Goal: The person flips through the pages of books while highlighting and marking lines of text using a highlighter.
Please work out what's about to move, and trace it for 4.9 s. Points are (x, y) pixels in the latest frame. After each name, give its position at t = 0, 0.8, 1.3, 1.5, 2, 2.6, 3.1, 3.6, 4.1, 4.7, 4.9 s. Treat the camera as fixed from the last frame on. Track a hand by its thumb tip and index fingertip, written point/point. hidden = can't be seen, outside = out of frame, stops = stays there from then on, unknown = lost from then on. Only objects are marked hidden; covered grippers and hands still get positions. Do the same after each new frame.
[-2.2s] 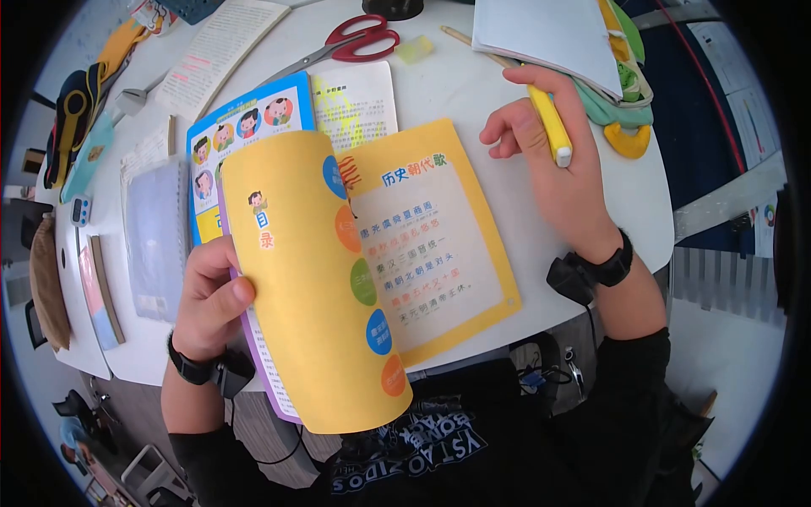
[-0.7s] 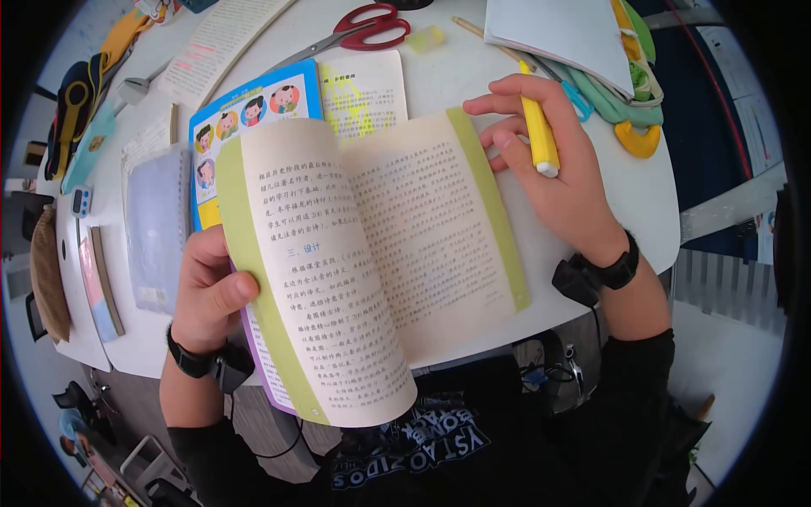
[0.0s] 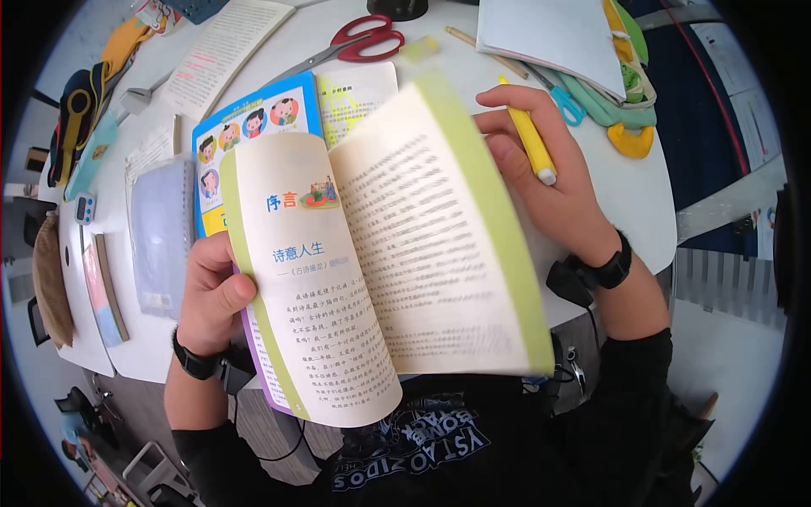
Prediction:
open poetry book with purple cover: (364, 260) (351, 257) (397, 261) (394, 261) (391, 261) (388, 272) (382, 279) (375, 278) (363, 258) (358, 247) (361, 247)
yellow highlighter: (530, 137) (543, 146) (478, 256) (484, 238) (561, 162) (450, 327) (456, 283) (618, 138) (533, 131) (542, 103) (532, 111)
left hand: (239, 288)/(273, 253) (234, 245)/(210, 175) (324, 336)/(351, 280) (316, 335)/(322, 258) (323, 326)/(358, 264) (328, 337)/(335, 270) (307, 301)/(322, 258) (228, 266)/(264, 234) (213, 240)/(246, 208) (199, 241)/(237, 210) (201, 247)/(231, 220)
right hand: (493, 144)/(487, 103) (480, 172)/(493, 129) (460, 305)/(444, 271) (451, 277)/(445, 250) (517, 182)/(520, 120) (447, 366)/(433, 371) (430, 365)/(421, 333) (596, 131)/(578, 83) (540, 110)/(489, 95) (511, 114)/(519, 67) (504, 124)/(507, 73)

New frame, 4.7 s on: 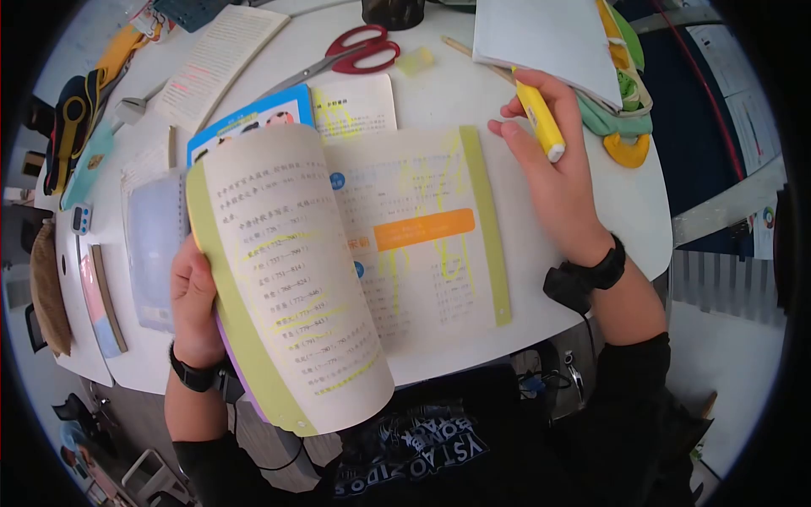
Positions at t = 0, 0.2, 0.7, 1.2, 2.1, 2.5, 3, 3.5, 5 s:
open poetry book with purple cover: (355, 264) (358, 265) (359, 267) (357, 265) (374, 259) (380, 260) (341, 292) (324, 273) (332, 255)
yellow highlighter: (539, 117) (529, 126) (540, 123) (502, 279) (486, 188) (562, 199) (470, 287) (520, 147) (460, 189)
left hand: (197, 260)/(234, 227) (198, 264)/(228, 236) (190, 264)/(237, 229) (255, 272)/(180, 187) (305, 329)/(292, 267) (331, 321)/(313, 259) (294, 294)/(267, 204) (188, 291)/(231, 241) (211, 264)/(218, 251)
right hand: (508, 129)/(516, 80) (500, 139)/(505, 87) (514, 123)/(504, 101) (472, 321)/(438, 290) (452, 228)/(466, 167) (502, 280)/(500, 193) (433, 341)/(429, 266) (522, 123)/(483, 120) (446, 200)/(438, 176)

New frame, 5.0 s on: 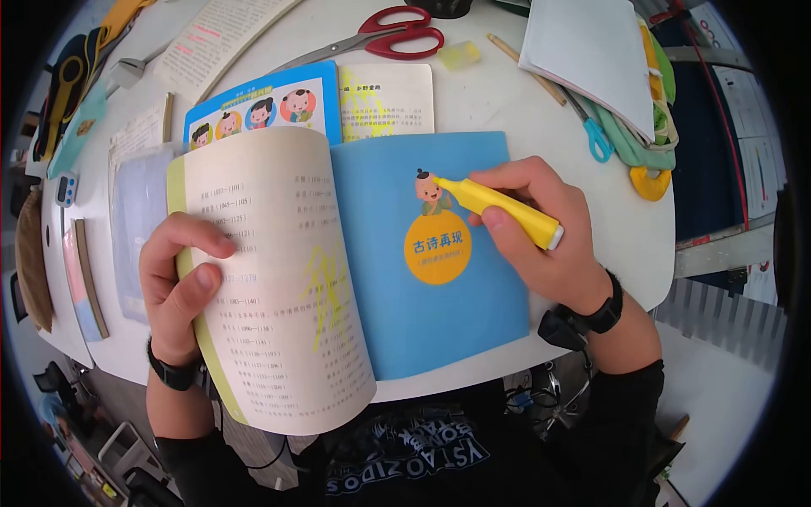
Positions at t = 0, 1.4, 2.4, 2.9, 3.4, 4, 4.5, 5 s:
open poetry book with purple cover: (354, 269) (354, 266) (356, 267) (359, 265) (358, 261) (363, 263) (378, 275) (381, 275)
yellow highlighter: (502, 210) (524, 197) (545, 202) (554, 209) (537, 281) (559, 189) (554, 208) (545, 215)
left hand: (209, 272)/(217, 253) (214, 273)/(222, 255) (213, 274)/(222, 251) (208, 270)/(215, 253) (203, 270)/(211, 252) (211, 269)/(220, 248) (254, 295)/(265, 245) (266, 318)/(282, 252)
right hand: (485, 220)/(479, 191) (509, 200)/(507, 165) (505, 201)/(514, 183) (514, 204)/(524, 193) (506, 257)/(510, 241) (529, 183)/(532, 152) (505, 207)/(511, 200) (494, 213)/(502, 197)

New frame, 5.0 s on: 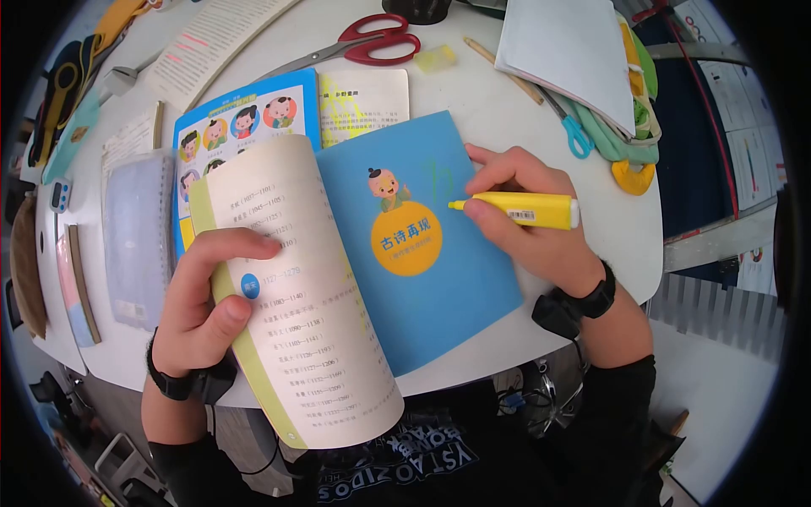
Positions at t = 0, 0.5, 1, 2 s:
yellow highlighter: (520, 209) (509, 229) (523, 232) (525, 217)
right hand: (469, 209)/(476, 193) (470, 225)/(474, 217) (480, 227)/(489, 226) (485, 211)/(492, 208)

